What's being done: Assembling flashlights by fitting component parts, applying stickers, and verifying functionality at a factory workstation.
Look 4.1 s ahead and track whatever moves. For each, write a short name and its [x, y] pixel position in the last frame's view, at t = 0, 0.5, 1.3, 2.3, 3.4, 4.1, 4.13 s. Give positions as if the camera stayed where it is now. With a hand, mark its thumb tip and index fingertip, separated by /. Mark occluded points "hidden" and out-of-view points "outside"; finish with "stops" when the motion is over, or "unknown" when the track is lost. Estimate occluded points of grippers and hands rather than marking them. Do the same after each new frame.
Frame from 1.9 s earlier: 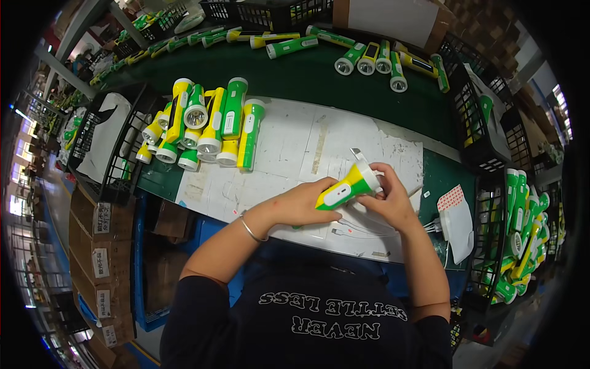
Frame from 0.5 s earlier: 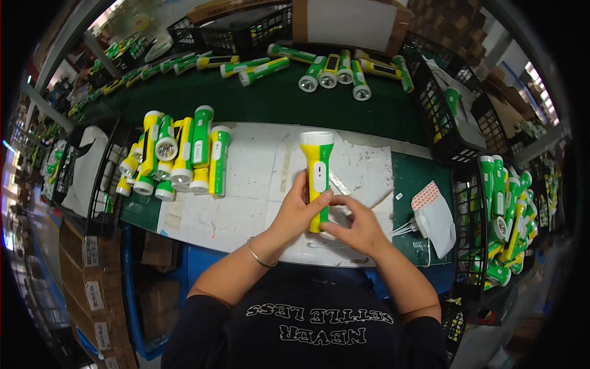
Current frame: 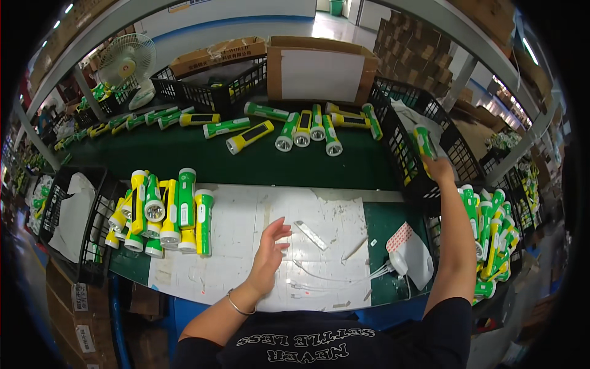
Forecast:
green and yellow flashlight: [331, 135] [328, 133] [298, 268] [281, 265] [281, 278] [287, 257] [289, 257]
white charging cable: [334, 279] [334, 279] hidden [324, 282] [321, 286] [327, 264] [328, 264]
left hand: [278, 249]/[279, 220] [274, 231]/[275, 212] [295, 251]/[308, 248] [273, 240]/[289, 239] [259, 291]/[259, 268] [293, 274]/[280, 246] [294, 274]/[281, 246]
right hand: [421, 156]/[433, 165] [327, 163]/[327, 146] [327, 243]/[323, 215] [304, 308]/[310, 306] [324, 281]/[316, 243] [310, 258]/[310, 257] [311, 258]/[311, 257]

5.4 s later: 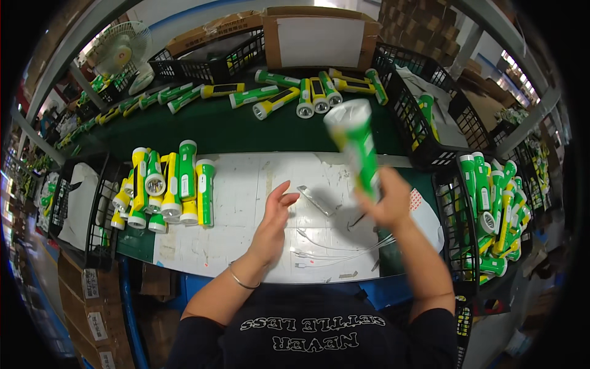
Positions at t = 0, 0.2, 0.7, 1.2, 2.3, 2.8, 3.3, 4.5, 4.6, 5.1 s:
green and yellow flashlight: [358, 148] [434, 94] [418, 78] [418, 78] [418, 78] hidden hidden hidden hidden hidden
green and yellow flashlight: [329, 89] [329, 89] [329, 88] [344, 127] [294, 230] [296, 233] [289, 233] [283, 223] [282, 222] [298, 216]
white charging cable: [336, 248] [336, 248] [336, 248] [336, 248] [352, 249] [337, 252] [337, 248] [335, 243] [337, 241] [344, 235]
left hand: [287, 213]/[288, 186] [285, 212]/[289, 191] [281, 202]/[285, 187] [293, 204]/[286, 181] [291, 208]/[308, 218] [287, 210]/[304, 213] [298, 222]/[298, 213] [289, 252]/[280, 224] [289, 247]/[279, 220] [298, 241]/[289, 211]
right hand: [357, 195]/[368, 179] [425, 122]/[440, 128] [338, 108]/[345, 93] [348, 155]/[346, 132] [326, 240]/[330, 237] [309, 265]/[315, 262] [306, 235]/[330, 239] [307, 235]/[311, 228] [310, 232]/[314, 226] [319, 228]/[318, 226]

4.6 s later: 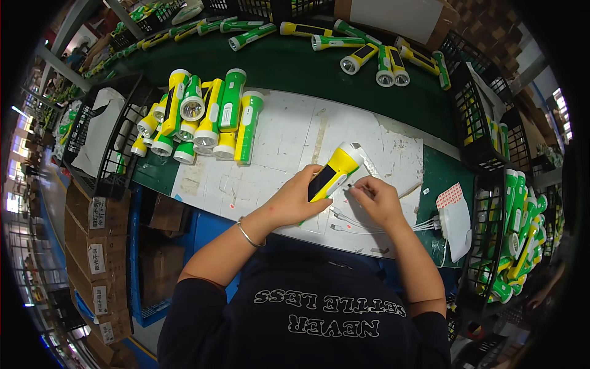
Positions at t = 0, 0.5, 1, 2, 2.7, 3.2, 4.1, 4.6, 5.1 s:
green and yellow flashlight: [332, 175] [351, 172] [348, 173] [362, 188] [348, 189] [463, 112] [508, 145] stops
green and yellow flashlight: [384, 65] [384, 65] [384, 65] [384, 65] [384, 65] [384, 65] [410, 85] [349, 197] [352, 195]
white charging cable: [376, 210] [386, 207] [388, 208] [385, 220] [385, 220] [385, 220] [385, 220] [396, 223] [406, 226]
left hand: [328, 205]/[322, 173] [339, 200]/[338, 165] [339, 198]/[334, 167] [351, 210]/[351, 175] [356, 168]/[362, 172] [329, 144]/[349, 141] [336, 156]/[334, 131] [353, 173]/[364, 188] [356, 169]/[366, 191]
right hand: [352, 193]/[356, 188] [364, 192]/[362, 189] [382, 189]/[383, 176] [381, 159]/[380, 173] [347, 222]/[345, 226] [451, 141]/[452, 150] [410, 96]/[422, 86] [382, 163]/[377, 157] [384, 205]/[381, 207]

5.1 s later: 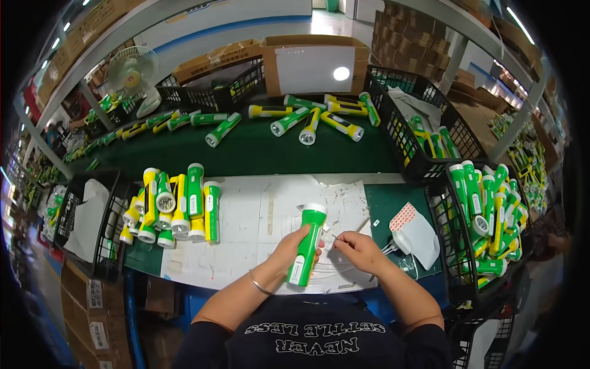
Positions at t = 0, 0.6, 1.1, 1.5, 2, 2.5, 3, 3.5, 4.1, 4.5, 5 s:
green and yellow flashlight: [306, 245] [305, 243] [296, 242] [300, 247] [290, 244] [300, 232] [304, 232] [305, 232] [405, 118] [414, 119] hidden
green and yellow flashlight: [311, 126] [311, 126] [311, 126] [311, 126] [311, 126] [311, 126] [311, 126] [311, 126] [311, 126] [311, 126] [322, 146]
white charging cable: [360, 256] [339, 259] [333, 255] [330, 261] [330, 261] [335, 247] [337, 250] [337, 251] [338, 256] stops
left hand: [305, 224]/[319, 239] [293, 222]/[311, 227] [302, 230]/[305, 224] [295, 261]/[295, 242] [290, 266]/[282, 246] [301, 257]/[290, 236] [305, 255]/[292, 232] [303, 252]/[293, 230] [287, 225]/[294, 208] [284, 223]/[294, 217] [296, 219]/[284, 193]
right hand: [337, 245]/[337, 248] [314, 272]/[320, 272] [308, 247]/[328, 250] [325, 249]/[322, 223] [311, 250]/[312, 227] [317, 242]/[316, 238] [322, 241]/[322, 241] [321, 241]/[322, 242] [403, 148]/[417, 150] [387, 125]/[393, 114] [322, 163]/[322, 140]

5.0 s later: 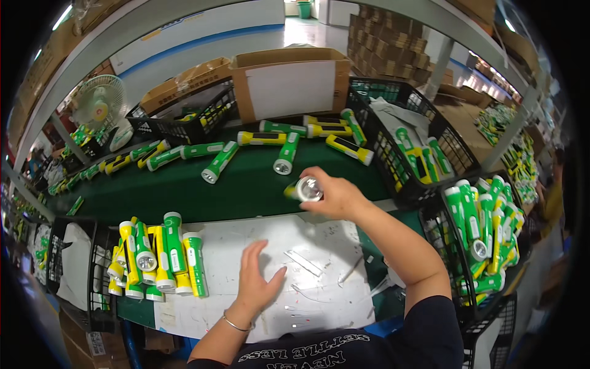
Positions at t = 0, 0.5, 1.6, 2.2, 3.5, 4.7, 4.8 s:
green and yellow flashlight: [304, 190] [299, 301] [295, 295] [280, 296] [284, 283] [368, 171] [382, 158]
left hand: [284, 272]/[267, 246] [292, 282]/[302, 278] [283, 278]/[298, 274] [284, 283]/[284, 272] [292, 303]/[277, 277] [282, 283]/[274, 252] [279, 283]/[274, 253]
right hand: [306, 208]/[304, 180] [320, 290]/[321, 262] [306, 316]/[311, 313] [301, 294]/[325, 295] [305, 292]/[307, 291] [374, 206]/[382, 204] [390, 181]/[399, 184]

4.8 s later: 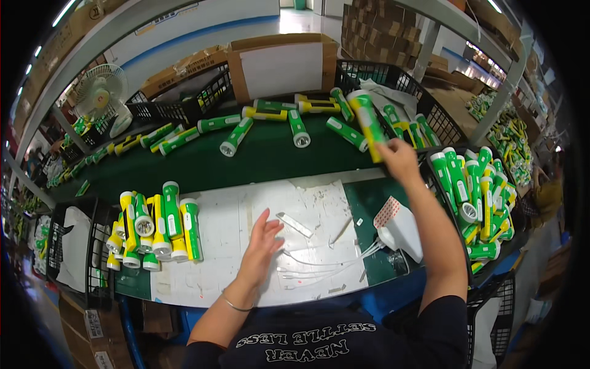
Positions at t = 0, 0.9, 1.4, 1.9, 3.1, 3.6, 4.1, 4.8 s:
green and yellow flashlight: [347, 133] [336, 164] [297, 262] [289, 261] hidden [289, 255] [290, 270] [272, 263]
white charging cable: [324, 264] hidden hidden [334, 265] [342, 266] [344, 271] [331, 280] [322, 271]
left hand: [271, 237]/[266, 213] [278, 228]/[268, 199] [279, 235]/[302, 241] [283, 239]/[299, 248] unknown
right hand: [376, 146]/[386, 151] [327, 172]/[330, 148] [311, 234]/[315, 214] [310, 265]/[314, 257] [319, 261]/[319, 262] [313, 276]/[313, 274] [309, 285]/[313, 283] [296, 263]/[314, 268]

